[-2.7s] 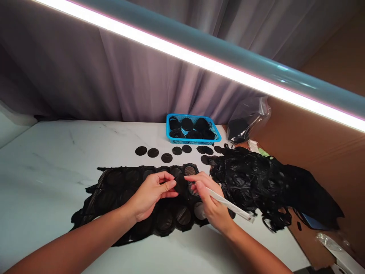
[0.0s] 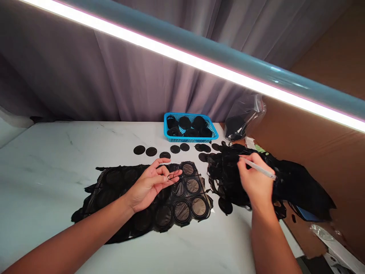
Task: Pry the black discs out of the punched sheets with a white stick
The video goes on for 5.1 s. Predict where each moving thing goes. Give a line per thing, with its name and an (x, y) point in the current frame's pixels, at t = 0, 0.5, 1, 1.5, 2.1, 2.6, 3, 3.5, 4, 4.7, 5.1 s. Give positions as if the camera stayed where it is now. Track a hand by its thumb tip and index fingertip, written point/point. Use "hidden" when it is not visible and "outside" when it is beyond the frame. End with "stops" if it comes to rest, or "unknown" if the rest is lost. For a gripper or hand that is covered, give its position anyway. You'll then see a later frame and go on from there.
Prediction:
white stick: (258, 168) (278, 172) (262, 170) (237, 172) (222, 210) (217, 219) (227, 182) (218, 179) (221, 194) (211, 207) (219, 198)
thin black ring: (173, 176) (173, 140) (179, 124) hidden hidden hidden hidden hidden hidden hidden hidden
thin black ring: (199, 206) (199, 206) (199, 206) (199, 206) (199, 206) (200, 206) (207, 184) (193, 187) (190, 187) (188, 188) (189, 191)
left hand: (171, 177)/(170, 163) (177, 145)/(176, 132) (175, 130)/(183, 122) (172, 131)/(178, 128) (185, 237)/(198, 215) (186, 238)/(198, 217) (188, 240)/(199, 214) (186, 197)/(186, 201) (186, 187)/(185, 193) (182, 187)/(183, 193) (184, 189)/(184, 193)
right hand: (242, 160)/(242, 164) (260, 160)/(262, 167) (245, 159)/(246, 165) (214, 171)/(218, 176) (204, 212)/(211, 218) (202, 215)/(206, 222) (212, 179)/(215, 184) (199, 184)/(208, 187) (194, 188)/(197, 194) (190, 192)/(190, 198) (193, 188)/(196, 196)

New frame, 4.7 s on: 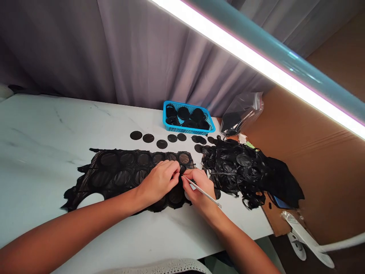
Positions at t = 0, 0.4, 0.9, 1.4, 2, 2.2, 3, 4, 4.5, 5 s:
white stick: (202, 191) (210, 184) (211, 183) (205, 189) (257, 176) (262, 181) (252, 181) (209, 173) (202, 172) (201, 180)
thin black ring: (182, 174) (183, 176) (181, 175) (180, 174) (165, 165) (170, 173) (177, 176) hidden hidden hidden
left hand: (177, 173)/(177, 178) (179, 175)/(178, 178) (178, 172)/(179, 171) (181, 174)/(179, 177) (176, 161)/(170, 165) (179, 163)/(174, 163) (175, 164)/(179, 166) (181, 196)/(187, 179) (179, 201)/(187, 183) (179, 201)/(187, 184)
right hand: (184, 178)/(183, 183) (187, 174)/(189, 181) (187, 175)/(188, 182) (186, 178)/(185, 183) (241, 165)/(243, 170) (245, 164)/(247, 170) (235, 163)/(235, 167) (192, 174)/(196, 180) (189, 177)/(194, 181) (197, 168)/(195, 170)

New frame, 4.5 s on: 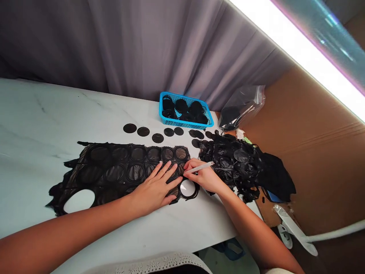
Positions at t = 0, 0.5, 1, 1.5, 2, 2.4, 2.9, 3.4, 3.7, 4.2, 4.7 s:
white stick: (198, 168) (197, 176) (196, 149) (190, 157) (189, 149) (182, 152) (195, 141) (185, 171) (183, 172) (209, 155) (190, 194)
left hand: (174, 197)/(182, 179) (174, 197)/(182, 180) (175, 184)/(179, 163) (175, 184)/(180, 164) (166, 186)/(166, 164) (165, 187)/(168, 165) (165, 185)/(168, 165) (160, 206)/(169, 184) (160, 205)/(169, 184) (160, 208)/(170, 186) (154, 225)/(172, 205)
right hand: (185, 173)/(190, 177) (193, 164)/(191, 166) (182, 156)/(187, 159) (181, 158)/(183, 161) (176, 151)/(179, 155) (169, 158)/(173, 161) (193, 140)/(190, 142) (169, 177)/(173, 183) (169, 177)/(174, 182) (200, 152)/(199, 156) (172, 200)/(178, 207)

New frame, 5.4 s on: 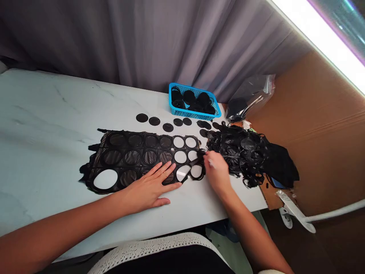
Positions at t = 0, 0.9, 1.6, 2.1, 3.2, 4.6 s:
white stick: (210, 162) (182, 178) (248, 152) (182, 158) (184, 138) (197, 124)
left hand: (169, 200)/(183, 185) (153, 210)/(166, 188) (155, 205)/(166, 185) (156, 186)/(164, 166) (159, 173)/(165, 154) (157, 175)/(159, 152)
right hand: (206, 160)/(202, 162) (167, 183)/(173, 188) (231, 146)/(233, 152) (166, 162)/(173, 167) (176, 139)/(178, 142) (190, 123)/(188, 126)

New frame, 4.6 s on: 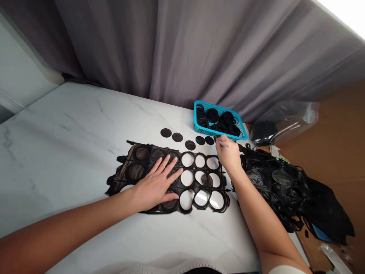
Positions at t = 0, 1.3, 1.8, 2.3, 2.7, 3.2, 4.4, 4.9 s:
white stick: (224, 144) (192, 146) (169, 155) (168, 162) (179, 136) (149, 151) (146, 174) (146, 177)
left hand: (177, 195)/(182, 168) (157, 192)/(158, 167) (155, 194)/(156, 168) (155, 194)/(155, 168) (145, 190)/(143, 165) (136, 190)/(135, 169) (127, 211)/(131, 189) (125, 211)/(132, 191)
right hand: (216, 142)/(213, 144) (181, 144)/(183, 149) (155, 161)/(162, 164) (153, 164)/(154, 168) (168, 135)/(170, 138) (136, 161)/(142, 163) (130, 184)/(139, 186) (129, 185)/(137, 189)

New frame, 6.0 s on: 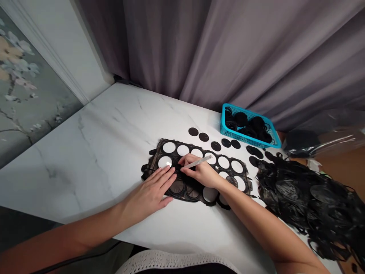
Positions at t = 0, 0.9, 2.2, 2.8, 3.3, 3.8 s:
white stick: (196, 163) (189, 188) (214, 169) (214, 170) (241, 169) (217, 192)
left hand: (173, 195)/(179, 176) (172, 196)/(179, 182) (182, 192)/(196, 180) (183, 192)/(196, 180) (183, 196)/(198, 184) (179, 214)/(194, 199)
right hand: (181, 169)/(189, 172) (181, 172)/(179, 177) (198, 173)/(203, 178) (197, 174)/(201, 179) (228, 160)/(227, 163) (199, 195)/(204, 202)

